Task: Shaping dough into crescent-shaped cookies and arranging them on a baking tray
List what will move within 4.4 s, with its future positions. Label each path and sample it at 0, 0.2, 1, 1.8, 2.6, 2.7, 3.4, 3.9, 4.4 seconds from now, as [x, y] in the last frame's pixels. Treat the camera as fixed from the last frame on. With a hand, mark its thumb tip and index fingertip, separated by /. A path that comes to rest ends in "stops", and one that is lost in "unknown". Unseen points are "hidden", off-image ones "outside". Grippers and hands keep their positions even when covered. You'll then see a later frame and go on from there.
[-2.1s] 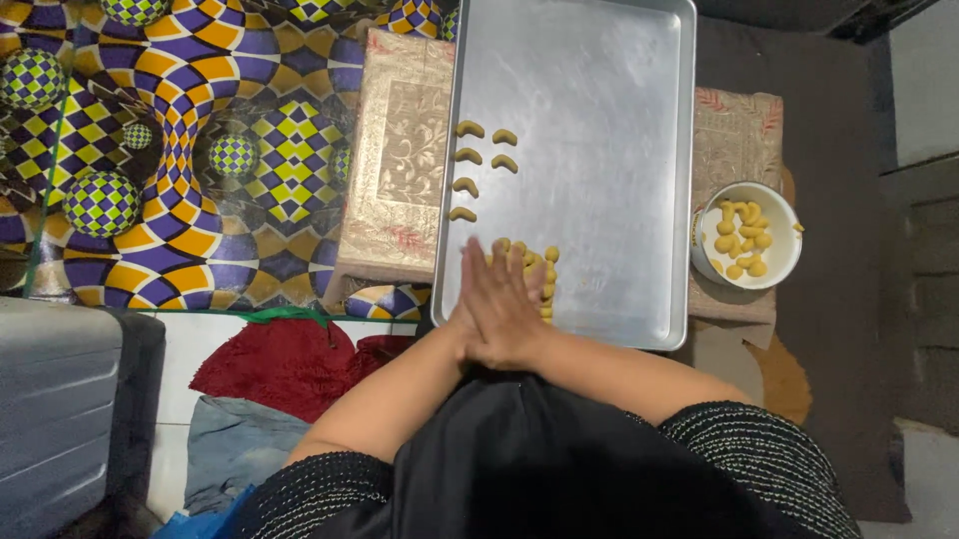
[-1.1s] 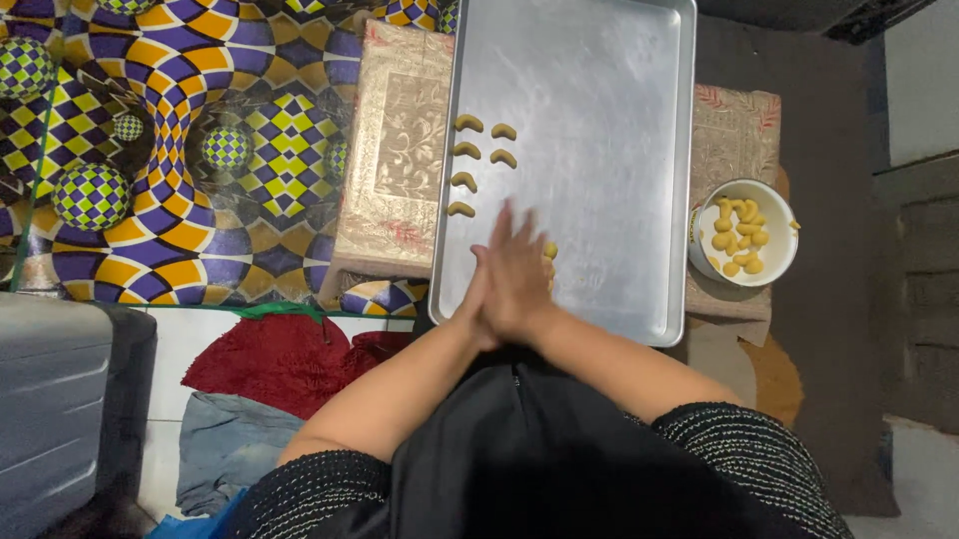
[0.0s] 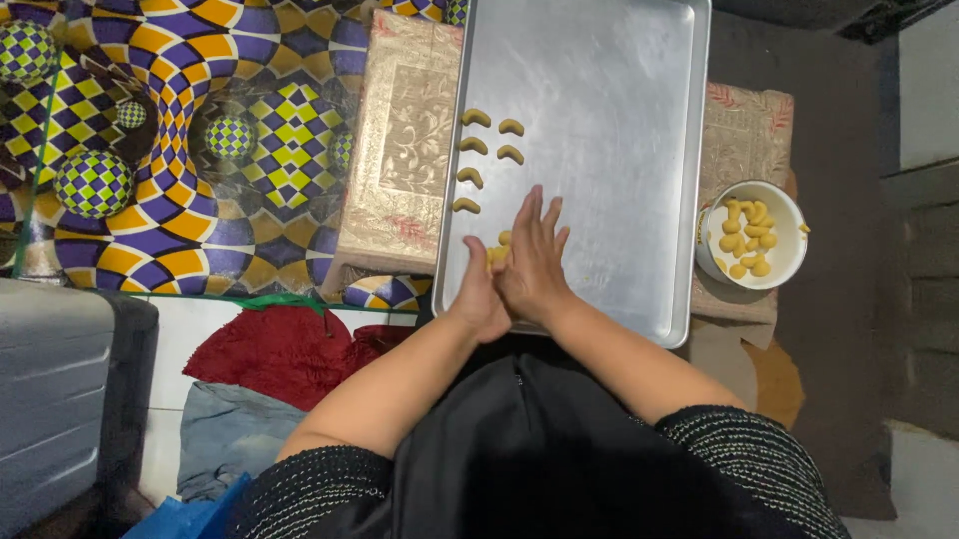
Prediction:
left hand: [457, 235]/[540, 240] [455, 299]/[483, 235] [461, 239]/[503, 212] [469, 237]/[530, 232] [460, 242]/[517, 223] [467, 240]/[526, 223] [449, 242]/[503, 217] [454, 246]/[507, 225] [460, 238]/[515, 216]
right hand: [493, 264]/[524, 198] [466, 308]/[499, 226] [467, 330]/[492, 235] [491, 278]/[522, 203] [506, 259]/[533, 198] [501, 250]/[535, 194] [489, 264]/[522, 209] [501, 268]/[541, 197] [479, 296]/[517, 224]

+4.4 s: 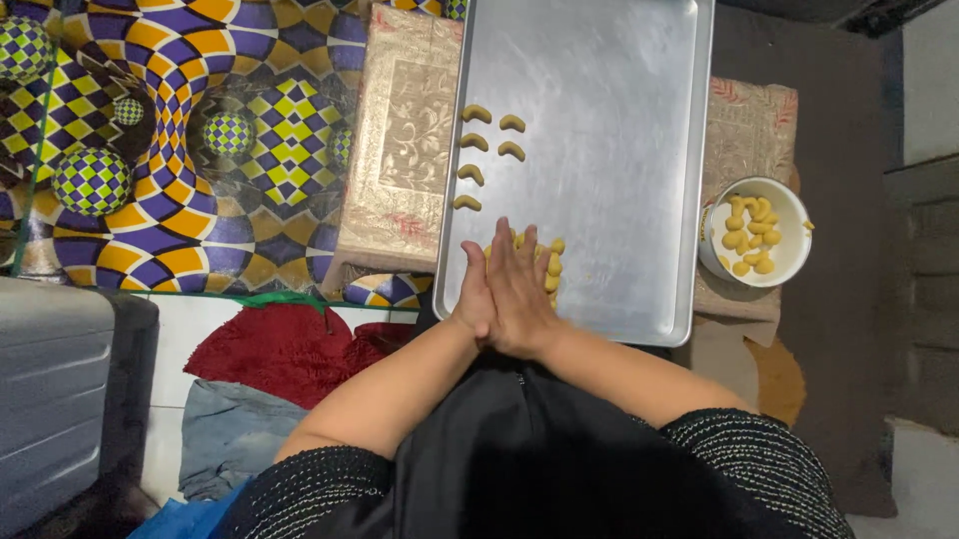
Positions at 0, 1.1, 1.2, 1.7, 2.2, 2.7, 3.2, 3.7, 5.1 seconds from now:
yellow crescent dough piece: hidden [512, 280] [510, 280] [511, 269] [486, 194] [463, 182] [464, 188] [460, 187] [470, 195]
yellow crescent dough piece: [468, 201] [468, 201] [468, 201] [468, 201] [468, 201] [468, 201] [468, 201] [457, 203] [470, 220]
left hand: [461, 234]/[516, 211] [484, 227]/[494, 213] [498, 231]/[499, 214] [491, 232]/[474, 219] [484, 225]/[454, 230] [483, 227]/[462, 231] [487, 229]/[472, 231] [489, 232]/[477, 230] [496, 234]/[490, 234]
right hand: [480, 293]/[519, 219] [507, 286]/[506, 266] [508, 287]/[507, 269] [510, 273]/[510, 254] [489, 201]/[491, 187] [469, 190]/[470, 180] [472, 191]/[471, 182] [456, 206]/[455, 196] [472, 203]/[477, 194]

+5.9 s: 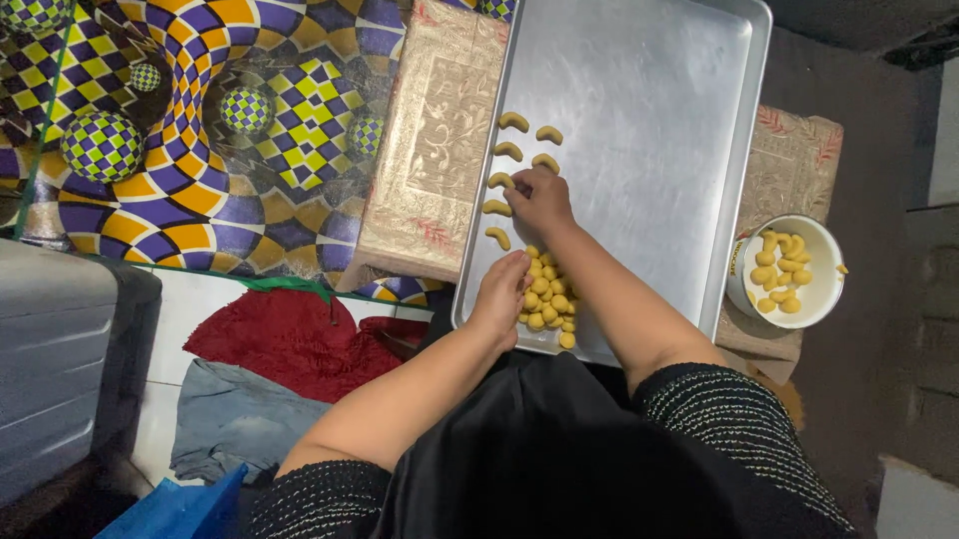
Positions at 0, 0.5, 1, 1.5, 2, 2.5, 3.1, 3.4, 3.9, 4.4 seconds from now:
yellow crescent dough piece: [499, 235] [499, 235] [499, 235] [503, 232] [592, 147] stops
small yellow dough piece: hidden hidden hidden hidden hidden hidden [533, 252] [545, 255] [527, 300] hidden
left hand: [527, 257]/[519, 254] [498, 240]/[496, 238] [459, 220]/[449, 207] [485, 226]/[478, 219] [511, 244]/[506, 238] [494, 241]/[492, 233] [490, 230]/[483, 222] [495, 236]/[494, 228] [498, 234]/[566, 250] [489, 296]/[528, 248]
right hand: [508, 192]/[511, 182] [523, 220]/[530, 203] [502, 264]/[508, 251] [504, 240]/[510, 231] [594, 157]/[598, 144] [579, 162]/[603, 127] [520, 258]/[526, 240] [535, 260]/[543, 246] [532, 281]/[533, 223] [504, 295]/[543, 231]

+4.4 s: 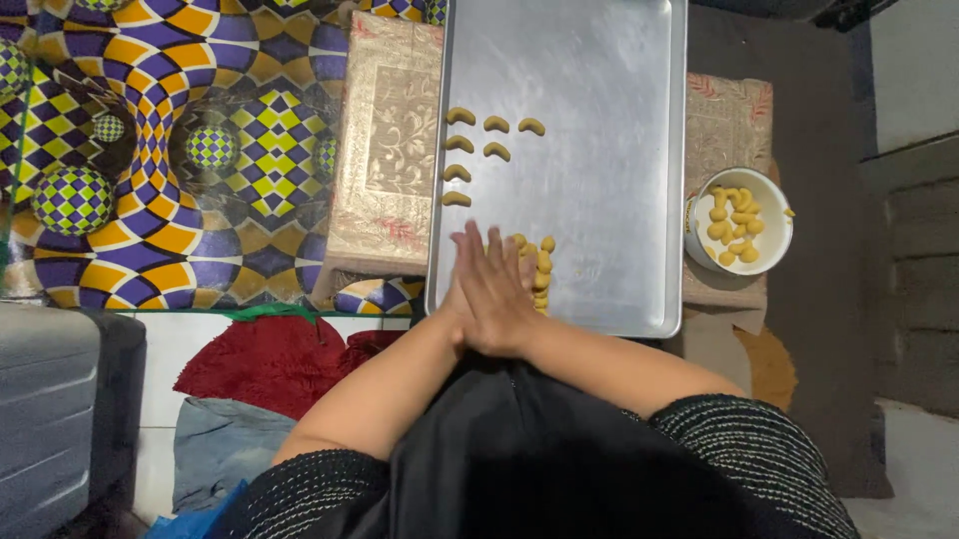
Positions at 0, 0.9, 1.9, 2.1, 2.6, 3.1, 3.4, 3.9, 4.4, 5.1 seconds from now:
left hand: [449, 273]/[482, 224] [448, 221]/[529, 228] [439, 220]/[513, 207] [451, 297]/[518, 232] [432, 227]/[501, 214] [456, 227]/[527, 235] [434, 230]/[505, 217] [453, 235]/[518, 222] [459, 236]/[522, 226] [446, 232]/[509, 215]
right hand: [467, 274]/[495, 207] [475, 248]/[511, 190] [490, 277]/[500, 210] [473, 296]/[499, 221] [468, 297]/[497, 214] [492, 252]/[523, 192] [498, 256]/[522, 192] [496, 255]/[521, 193] [470, 259]/[515, 194] [490, 252]/[522, 192]

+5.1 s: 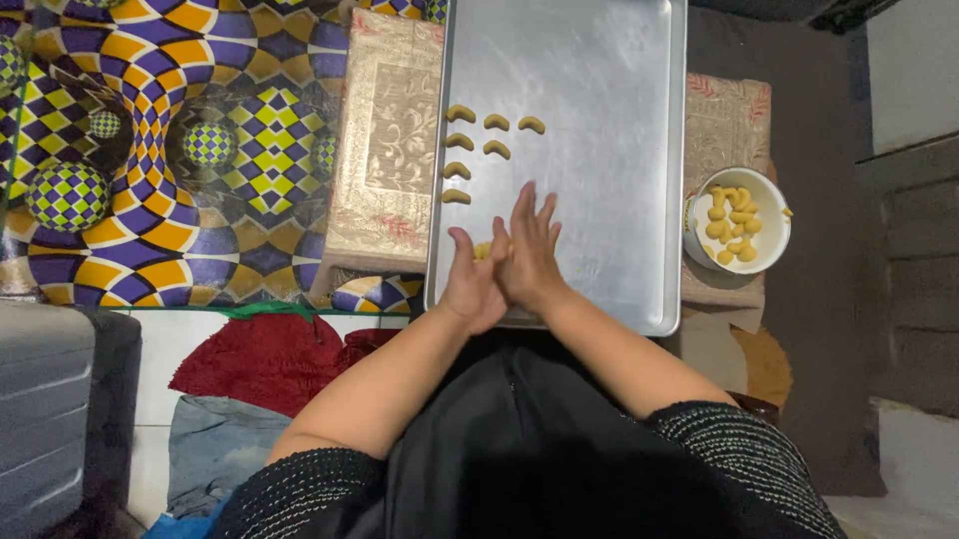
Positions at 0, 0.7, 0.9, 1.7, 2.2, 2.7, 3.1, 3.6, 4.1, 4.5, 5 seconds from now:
small yellow dough piece: hidden hidden hidden hidden hidden [488, 284] [490, 281] [494, 279] [495, 277] [518, 306] hidden
left hand: [446, 229]/[510, 212] [443, 225]/[496, 210] [442, 225]/[509, 208] [439, 229]/[501, 202] [442, 239]/[502, 219] [446, 228]/[511, 212] [446, 232]/[510, 220] [442, 228]/[517, 225] [450, 230]/[501, 224] [488, 240]/[550, 246] [561, 237]/[610, 235]
right hand: [490, 249]/[522, 190] [455, 299]/[492, 216] [484, 264]/[500, 202] [466, 271]/[493, 199] [481, 256]/[522, 189] [472, 296]/[502, 215] [475, 294]/[506, 211] [495, 264]/[509, 196] [528, 262]/[535, 242] [509, 316]/[516, 245] [575, 275]/[614, 209]

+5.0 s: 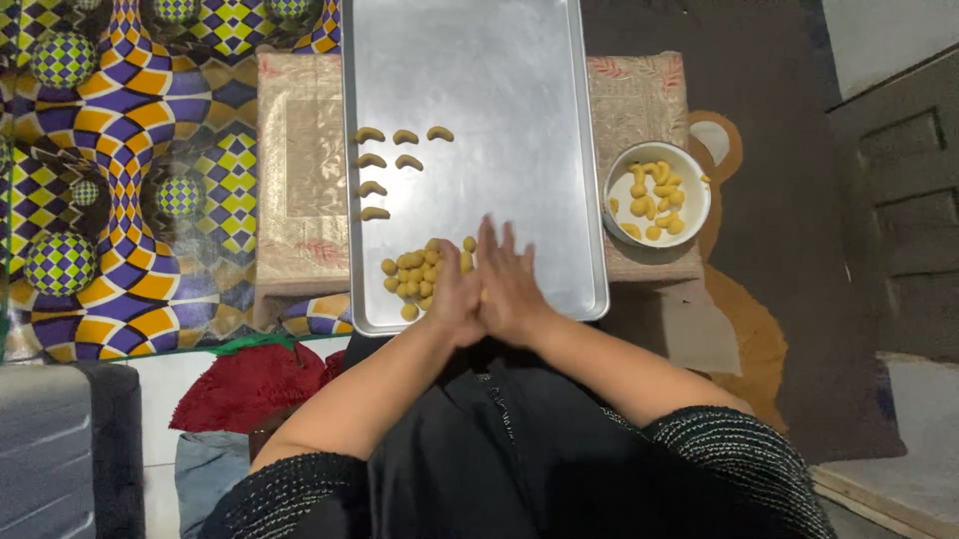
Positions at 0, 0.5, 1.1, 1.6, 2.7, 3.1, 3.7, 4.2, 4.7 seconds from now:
small yellow dough piece: hidden hidden hidden hidden [481, 280] [478, 292] [464, 282] [473, 284] [458, 238]
left hand: [438, 238]/[501, 228] [459, 236]/[531, 243] [430, 238]/[489, 222] [425, 243]/[486, 211] [419, 251]/[479, 224] [413, 249]/[483, 231] [394, 251]/[449, 230] [457, 249]/[449, 220] [409, 241]/[398, 221]
right hand: [471, 272]/[496, 203] [467, 276]/[505, 199] [485, 281]/[515, 199] [463, 272]/[499, 204] [465, 268]/[510, 198] [473, 285]/[502, 205] [463, 300]/[470, 267] [469, 287]/[467, 276] [459, 239]/[461, 229]

